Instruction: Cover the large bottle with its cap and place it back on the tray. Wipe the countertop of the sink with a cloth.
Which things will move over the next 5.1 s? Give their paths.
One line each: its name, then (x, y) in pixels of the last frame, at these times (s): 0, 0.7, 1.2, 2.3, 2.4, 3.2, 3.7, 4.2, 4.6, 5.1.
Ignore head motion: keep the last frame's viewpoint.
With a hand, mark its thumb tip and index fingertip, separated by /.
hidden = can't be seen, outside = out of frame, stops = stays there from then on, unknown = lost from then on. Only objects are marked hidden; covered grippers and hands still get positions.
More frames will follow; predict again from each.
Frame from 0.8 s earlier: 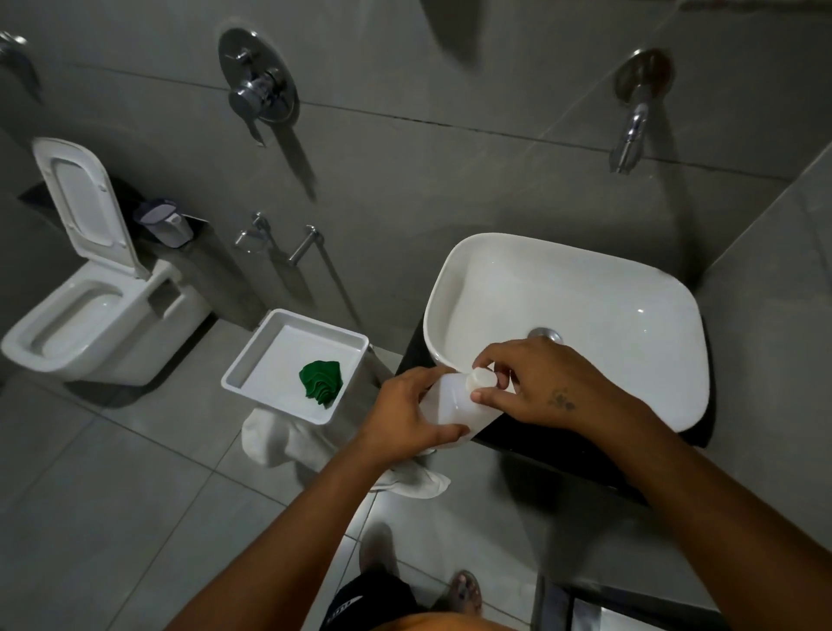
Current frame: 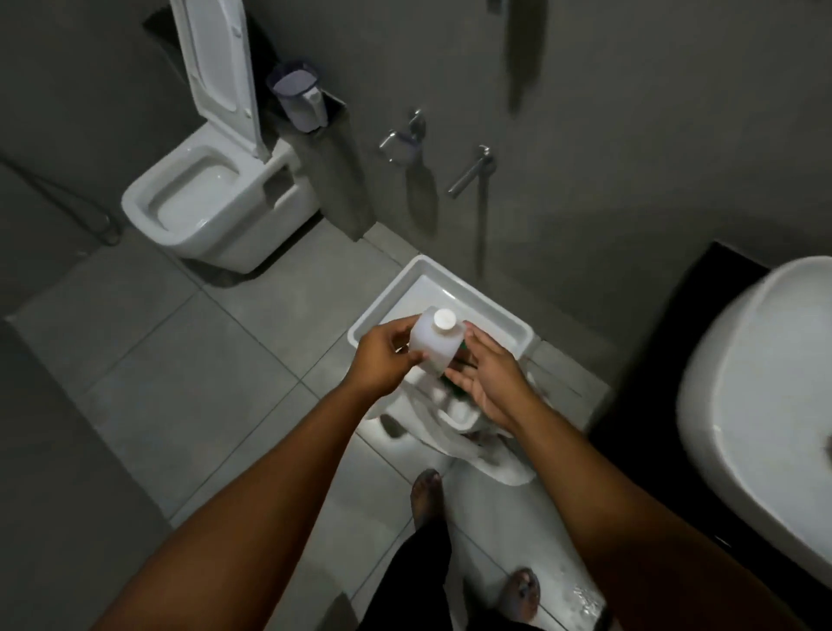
translucent plastic bottle: (435, 341) (396, 324) stops
white bottle cap: (445, 320) (391, 306) stops
green cloth: (459, 389) (459, 389) (450, 352) (781, 626) outside (796, 610) (766, 596) (780, 609) (683, 515) (649, 462)
left hand: (423, 360)/(425, 319) (380, 336)/(368, 313) (422, 397)/(419, 365) outside outside outside outside (794, 505)/(825, 467) (755, 456)/(800, 432) (752, 455)/(808, 429)
right hand: (465, 334)/(460, 325) (432, 317)/(432, 313) (437, 363)/(457, 338) outside/(820, 628) outside (790, 603)/(798, 602) (780, 605)/(786, 597) (790, 611)/(802, 609) (691, 518)/(698, 514) (636, 464)/(648, 460)

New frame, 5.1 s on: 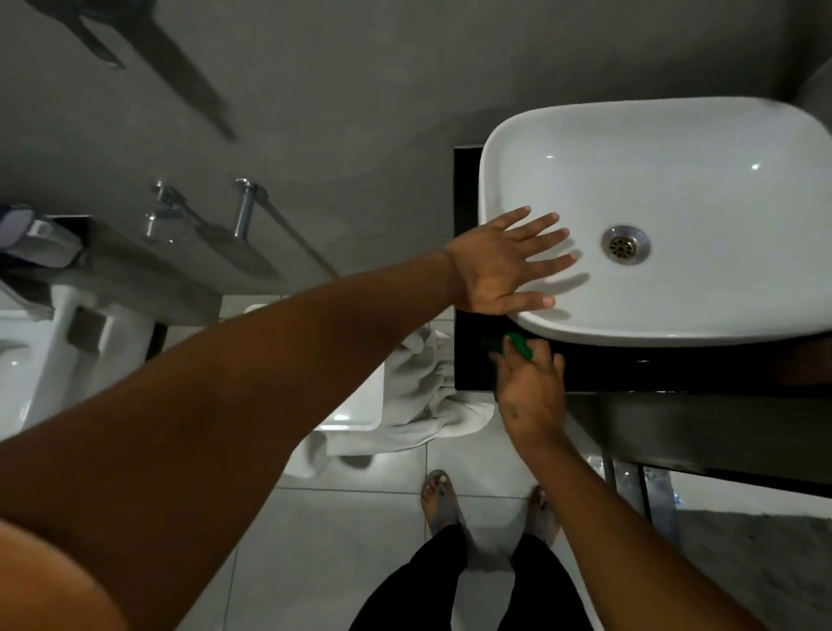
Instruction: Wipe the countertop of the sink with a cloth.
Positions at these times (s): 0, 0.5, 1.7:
green cloth: (512, 347) (492, 354) (433, 389)
left hand: (545, 298)/(569, 251) (546, 301)/(564, 251) (377, 410)/(340, 373)
right hand: (500, 357)/(511, 347) (484, 365)/(490, 350) (432, 385)/(434, 360)

